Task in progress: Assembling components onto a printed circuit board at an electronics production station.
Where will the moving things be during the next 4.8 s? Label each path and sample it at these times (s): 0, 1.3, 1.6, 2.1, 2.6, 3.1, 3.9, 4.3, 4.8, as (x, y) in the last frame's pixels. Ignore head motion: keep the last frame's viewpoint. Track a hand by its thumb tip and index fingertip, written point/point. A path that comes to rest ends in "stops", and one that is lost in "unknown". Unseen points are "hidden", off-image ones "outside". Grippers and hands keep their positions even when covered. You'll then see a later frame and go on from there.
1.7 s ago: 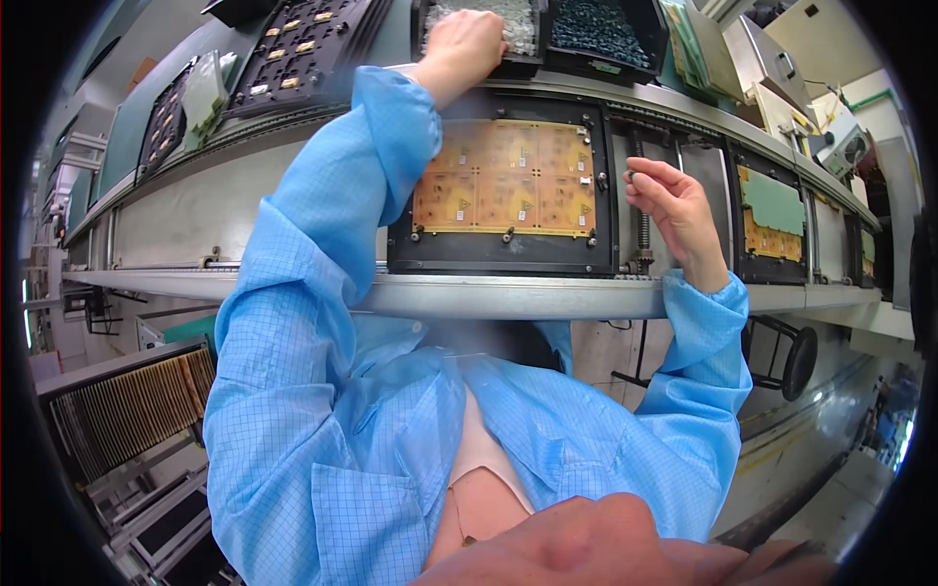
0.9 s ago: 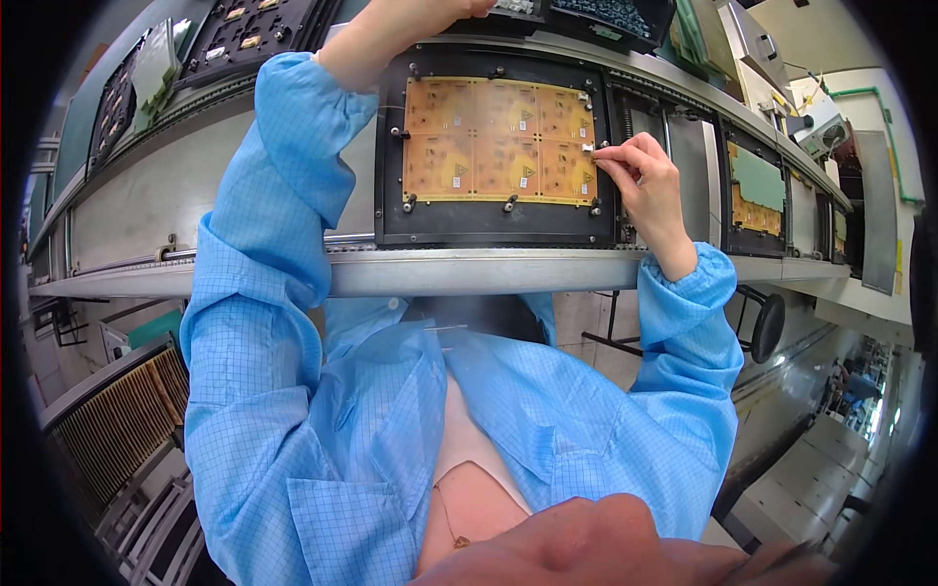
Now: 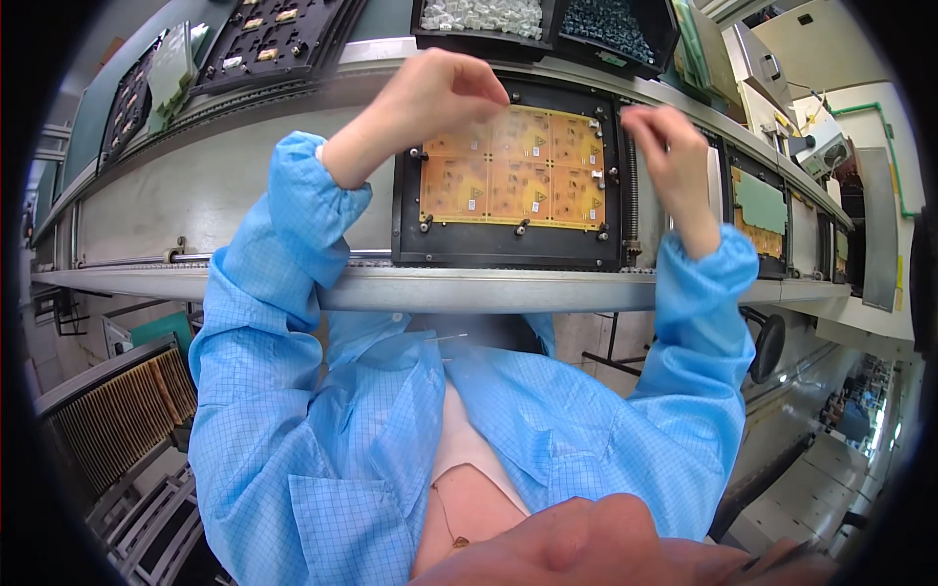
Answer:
small white connector: (506, 107) (557, 118) (572, 121) stops
small white connector: hidden hidden hidden hidden hidden (516, 10) (502, 70) (521, 113) (565, 144)
small dark capacitor: hidden (623, 92) (610, 123) (581, 137) (564, 126) (569, 126) (573, 126) (574, 127) (593, 135)
left hand: (490, 111)/(497, 101) (524, 107)/(521, 106) (516, 54)/(510, 50) (496, 20)/(495, 16) (522, 11)/(518, 9) (533, 13)/(531, 12) (531, 74)/(530, 67) (533, 118)/(538, 112) (547, 147)/(559, 143)
right hand: (628, 120)/(626, 111) (598, 86)/(594, 79) (594, 117)/(591, 113) (586, 135)/(576, 126) (586, 131)/(582, 122) (594, 129)/(591, 120) (601, 129)/(601, 122) (593, 129)/(601, 124) (605, 37)/(609, 33)

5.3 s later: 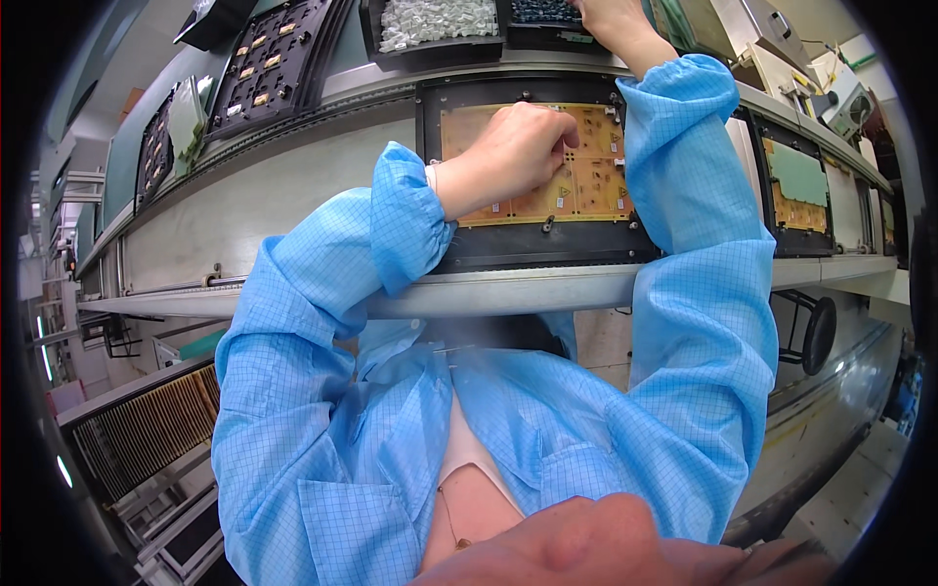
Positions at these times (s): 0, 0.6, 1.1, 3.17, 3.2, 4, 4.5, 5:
small white connector: hidden hidden hidden (463, 90) (471, 95) (524, 103) (522, 105) (508, 109)
small dark capacitor: hidden (572, 26) (614, 121) (591, 169) stops
small dark capacitor: hidden hidden hidden hidden hidden outside (546, 56) (540, 108)
left hand: (558, 152)/(568, 143) (554, 155)/(566, 142) (538, 79)/(534, 76) (492, 88)/(491, 83) (496, 95)/(495, 90) (522, 105)/(520, 100) (523, 106)/(523, 105) (477, 29)/(470, 26)
right hand: (583, 6)/(580, 4) (585, 30)/(587, 27) (619, 125)/(622, 119) (612, 40)/(609, 30) (606, 27)/(604, 15) outside (577, 70)/(570, 57) (582, 116)/(572, 105)

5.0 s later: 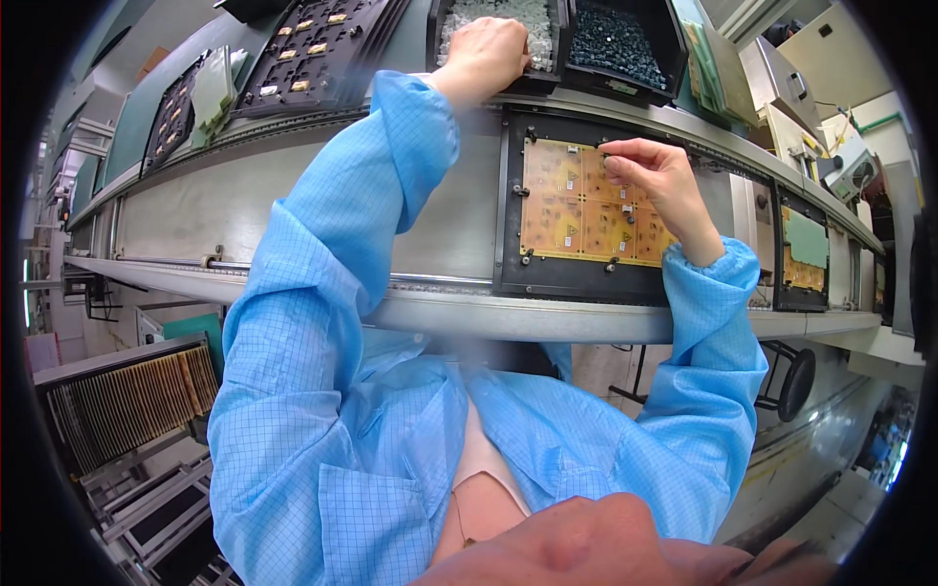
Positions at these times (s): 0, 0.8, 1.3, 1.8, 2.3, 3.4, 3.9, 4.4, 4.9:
small white connector: hidden hidden hidden (517, 69) (548, 168) (554, 209) (563, 218) (574, 227) (574, 227)
small dark capacitor: (605, 157) (551, 148) (547, 146) (546, 144) (577, 181) stops
small dark capacitor: hidden hidden hidden hidden hidden (584, 140) (616, 197) (606, 219) (615, 223)
left hand: (521, 56)/(514, 52) (528, 50)/(536, 49) (546, 33)/(551, 31) (547, 80)/(544, 74) (563, 177)/(565, 175) (553, 195)/(551, 190) (560, 219)/(568, 207) (523, 236)/(535, 237) (531, 237)/(549, 242)
right hand: (611, 160)/(602, 147) (613, 163)/(608, 153) (622, 162)/(618, 152) (623, 159)/(620, 148) (624, 57)/(619, 52) (598, 135)/(595, 126) (631, 192)/(613, 176) (624, 217)/(624, 211) (636, 222)/(635, 216)

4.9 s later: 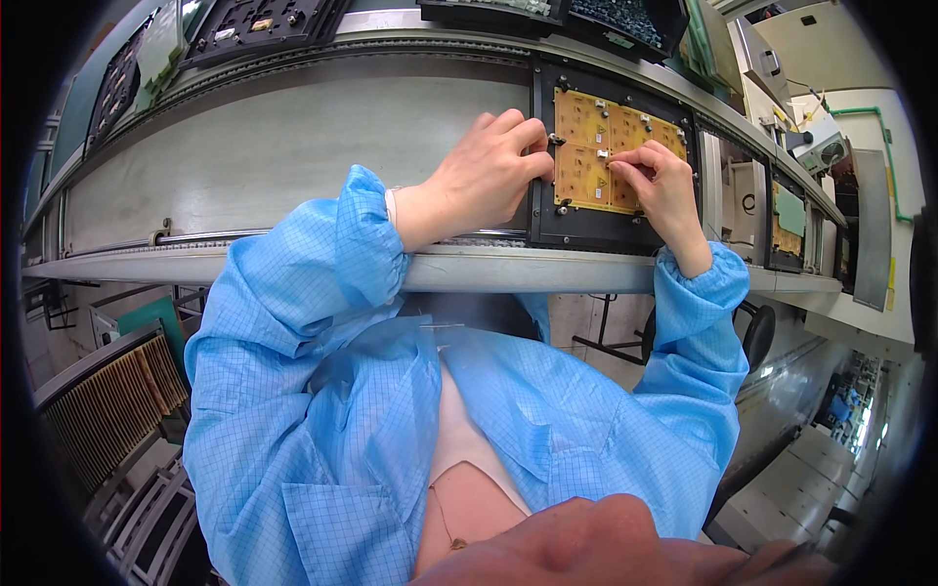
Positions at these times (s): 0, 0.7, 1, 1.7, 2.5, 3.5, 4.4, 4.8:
black carrier with yellow circuit board: (624, 157) (624, 157) (638, 160) (601, 149) (487, 131) stops
pale green cover plate: (160, 44) (160, 44) (160, 44) (160, 44) (220, 14) (399, 17) (536, 97) (531, 108)
small dark capacitor: (608, 163) (618, 163) (623, 165) (583, 153) (583, 153) (583, 153) hidden hidden
left hand: (523, 174)/(541, 179) (529, 174)/(551, 177) (533, 175)/(557, 176) (498, 173)/(506, 168) (245, 1)/(209, 18) (251, 30)/(303, 38) (408, 131)/(450, 48) (410, 145)/(451, 66)
right hand: (619, 165)/(618, 159) (626, 164)/(627, 158) (631, 163)/(633, 159) (678, 132)/(682, 142) (626, 122)/(617, 131) outside (620, 83)/(610, 77) (611, 94)/(597, 87)

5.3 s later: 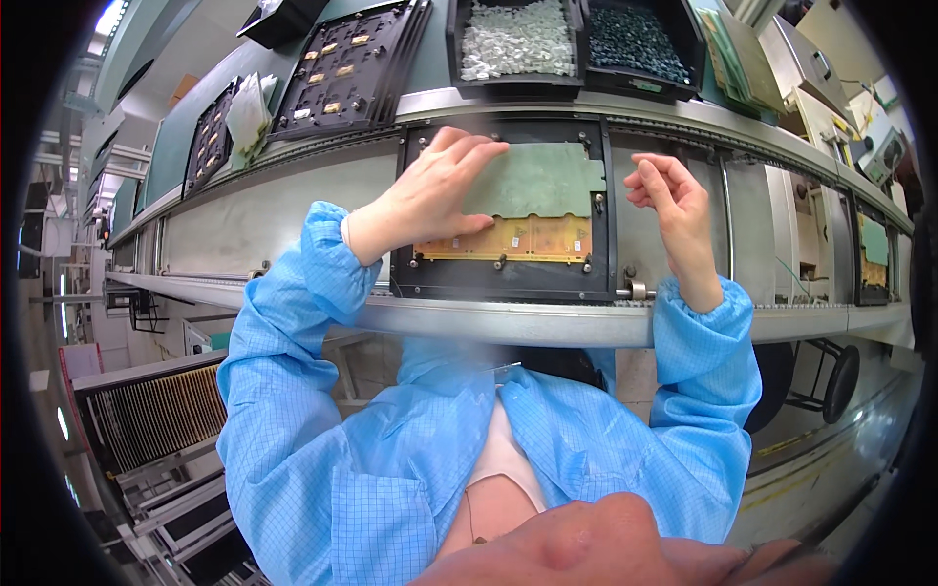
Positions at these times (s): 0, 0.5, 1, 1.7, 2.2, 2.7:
pale green cover plate: (523, 180) (505, 163) (502, 153) (532, 166) stops
left hand: (482, 215)/(506, 146) (462, 223)/(476, 142) (464, 224)/(482, 147) (448, 227)/(459, 178) (449, 224)/(459, 184) (453, 220)/(453, 177)
right hand: (645, 163)/(633, 159) (644, 204)/(646, 193) (646, 218)/(645, 201) (627, 216)/(632, 207) (626, 212)/(635, 201) (635, 196)/(638, 168)

